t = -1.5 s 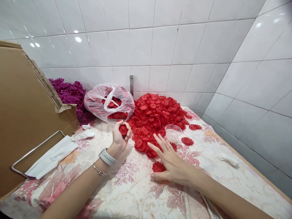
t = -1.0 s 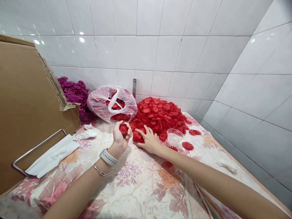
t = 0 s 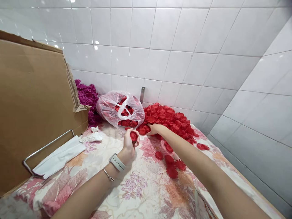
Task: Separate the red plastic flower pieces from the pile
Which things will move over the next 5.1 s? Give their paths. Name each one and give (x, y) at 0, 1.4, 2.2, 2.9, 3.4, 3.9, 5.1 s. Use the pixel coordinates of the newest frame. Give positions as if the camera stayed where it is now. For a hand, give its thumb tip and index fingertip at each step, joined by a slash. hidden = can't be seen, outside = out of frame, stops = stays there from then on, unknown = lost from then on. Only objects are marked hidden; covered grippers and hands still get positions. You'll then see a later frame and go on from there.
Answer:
stack of red plastic flower pieces: (134, 137) (142, 146) (164, 171) (169, 161) (169, 161) (170, 170) (170, 167)
left hand: (134, 128)/(137, 135) (143, 134)/(145, 145) (165, 150)/(173, 166) (169, 156)/(173, 159) (168, 153)/(171, 165) (170, 163)/(168, 174) (176, 172)/(176, 164)

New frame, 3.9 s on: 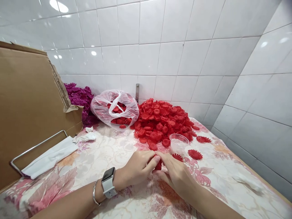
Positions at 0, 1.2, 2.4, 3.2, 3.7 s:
stack of red plastic flower pieces: (158, 164) (160, 161) (156, 158) (157, 156) (164, 151)
left hand: (159, 156)/(156, 169) (165, 165)/(166, 158) (153, 149)/(159, 152) (155, 150)/(161, 152) (148, 141)/(156, 145)
right hand: (157, 169)/(154, 155) (164, 165)/(161, 155) (167, 158)/(159, 154) (165, 162)/(157, 161) (166, 157)/(163, 155)

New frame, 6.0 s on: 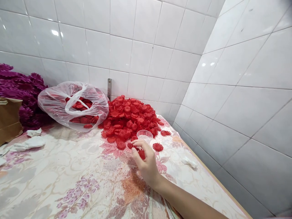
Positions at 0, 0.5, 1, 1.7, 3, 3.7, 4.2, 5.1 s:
stack of red plastic flower pieces: (132, 145) (131, 146) (133, 147) (122, 157) (130, 153) (128, 156) (129, 156) (127, 160)
right hand: (134, 149)/(132, 149) (135, 150)/(133, 149) (132, 153)/(132, 148) (134, 148)/(130, 150) (126, 153)/(125, 155) (126, 159)/(125, 160) (127, 153)/(125, 158) (122, 157)/(121, 162)

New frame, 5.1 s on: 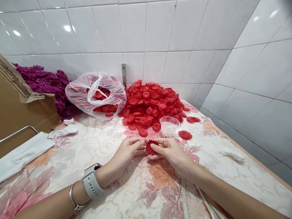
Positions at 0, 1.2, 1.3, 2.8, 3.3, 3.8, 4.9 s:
stack of red plastic flower pieces: (152, 147) (159, 141) (158, 143) (156, 139) (156, 140) (156, 140) (152, 146)
small red plastic flower piece: hidden (149, 138) (148, 138) (125, 141) stops
left hand: (149, 142)/(149, 146) (144, 138)/(142, 144) (146, 139)/(144, 144) (153, 177)/(165, 164) unknown
right hand: (147, 144)/(146, 148) (148, 141)/(148, 146) (147, 142)/(147, 147) (152, 141)/(155, 149) (151, 143)/(154, 150) (154, 141)/(156, 144) (146, 144)/(147, 155)

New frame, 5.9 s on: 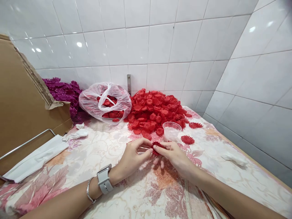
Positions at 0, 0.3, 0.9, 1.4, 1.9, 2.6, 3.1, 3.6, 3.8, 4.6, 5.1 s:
thin red plastic flower piece: hidden hidden hidden (149, 145) (146, 136) (146, 136) (146, 136) hidden hidden hidden hidden
left hand: (152, 150)/(155, 147) (151, 149)/(154, 148) (158, 157)/(156, 151) (149, 145)/(145, 148) (142, 139)/(140, 129) (154, 151)/(155, 148) (154, 148)/(155, 149) (146, 140)/(148, 143) (142, 138)/(140, 133) (151, 148)/(153, 147) (156, 152)/(154, 148)
right hand: (152, 146)/(152, 155) (151, 147)/(150, 155) (150, 146)/(156, 159) (151, 144)/(149, 154) (154, 141)/(154, 148) (152, 145)/(152, 154) (152, 142)/(154, 156) (155, 139)/(154, 151) (155, 141)/(154, 147) (150, 148)/(148, 152) (152, 145)/(155, 155)

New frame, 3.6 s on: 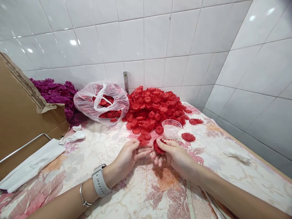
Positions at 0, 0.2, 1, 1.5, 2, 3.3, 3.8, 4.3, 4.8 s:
stack of red plastic flower pieces: (160, 146) (157, 144) (157, 152) (161, 150) (157, 150) (153, 152) (148, 152) (144, 149) (145, 155)
thin red plastic flower piece: hidden hidden hidden hidden (148, 147) (147, 140) stops
left hand: (144, 141)/(147, 143) (140, 138)/(139, 134) (150, 149)/(152, 148) (155, 153)/(154, 149) (147, 142)/(145, 148) (160, 156)/(162, 150) (155, 149)/(156, 154) (152, 148)/(152, 151) (155, 151)/(154, 163)
right hand: (154, 140)/(153, 152) (154, 141)/(153, 148) (149, 149)/(147, 153) (151, 145)/(154, 156) (149, 147)/(149, 156) (152, 148)/(156, 145) (159, 136)/(162, 143) (153, 144)/(155, 149) (150, 150)/(151, 150)

